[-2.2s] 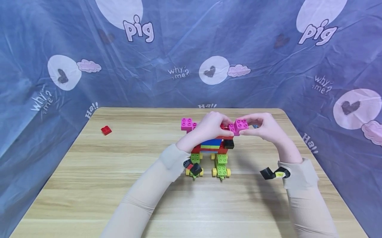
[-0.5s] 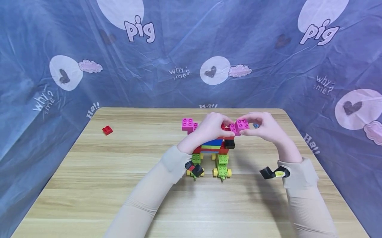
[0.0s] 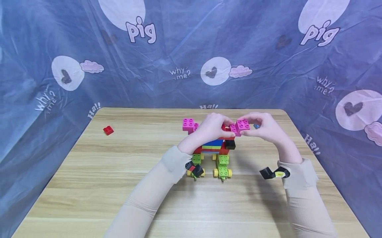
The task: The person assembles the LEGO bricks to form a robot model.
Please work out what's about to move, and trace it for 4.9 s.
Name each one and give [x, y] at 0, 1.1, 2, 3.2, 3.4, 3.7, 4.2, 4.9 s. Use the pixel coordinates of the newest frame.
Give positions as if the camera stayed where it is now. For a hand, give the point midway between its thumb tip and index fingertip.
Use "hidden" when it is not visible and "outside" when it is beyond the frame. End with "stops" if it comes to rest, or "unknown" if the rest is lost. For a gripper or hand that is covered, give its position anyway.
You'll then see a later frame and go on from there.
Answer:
left hand: [240, 129] [241, 121] [197, 102] [127, 119] [123, 122] [118, 125] [113, 127] [112, 129]

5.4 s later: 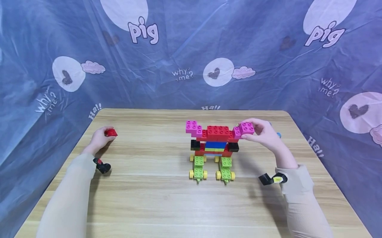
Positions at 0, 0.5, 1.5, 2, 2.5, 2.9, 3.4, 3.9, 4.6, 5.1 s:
small red square brick: [111, 133] [114, 133] [144, 119] [166, 108] [196, 111] [214, 116] [220, 120] [220, 122] [220, 125] [220, 126]
left hand: [115, 132] [117, 133] [147, 119] [171, 108] [202, 110] [221, 116] [226, 119] [226, 122] [223, 124] [224, 125]
right hand: [246, 131] [246, 131] [246, 131] [245, 128] [243, 118] [235, 115] [230, 119] [229, 122] [229, 125] [229, 127]

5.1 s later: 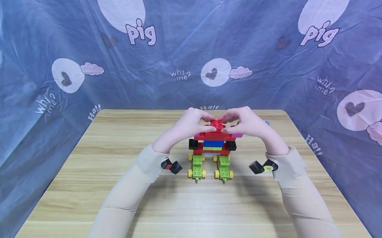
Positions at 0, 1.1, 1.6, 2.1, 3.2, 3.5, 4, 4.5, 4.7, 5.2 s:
right hand: [226, 125] [224, 125] [224, 125] [223, 126] [222, 126] [223, 127] [223, 126] [223, 126] [224, 124] [246, 97]

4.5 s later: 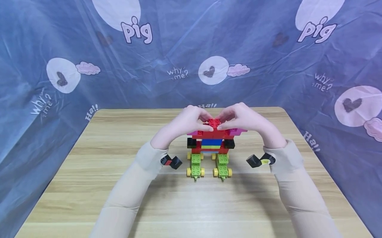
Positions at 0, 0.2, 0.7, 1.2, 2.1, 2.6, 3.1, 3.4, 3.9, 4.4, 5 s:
lime green square brick: hidden hidden hidden hidden hidden hidden hidden hidden [238, 117] [241, 106] [232, 99]
right hand: [221, 125] [222, 122] [244, 95] [242, 107] [244, 121] [242, 123] [243, 124] [242, 124] [245, 117] [245, 105] [237, 99]

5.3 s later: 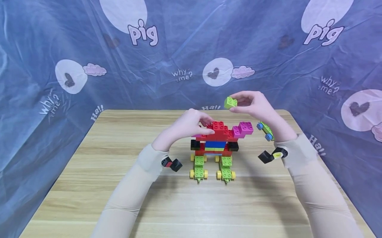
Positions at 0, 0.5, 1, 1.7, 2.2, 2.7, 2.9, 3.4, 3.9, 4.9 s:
lime green square brick: [230, 103] [220, 114] [219, 120] stops
right hand: [234, 103] [224, 113] [223, 119] [222, 121] stops

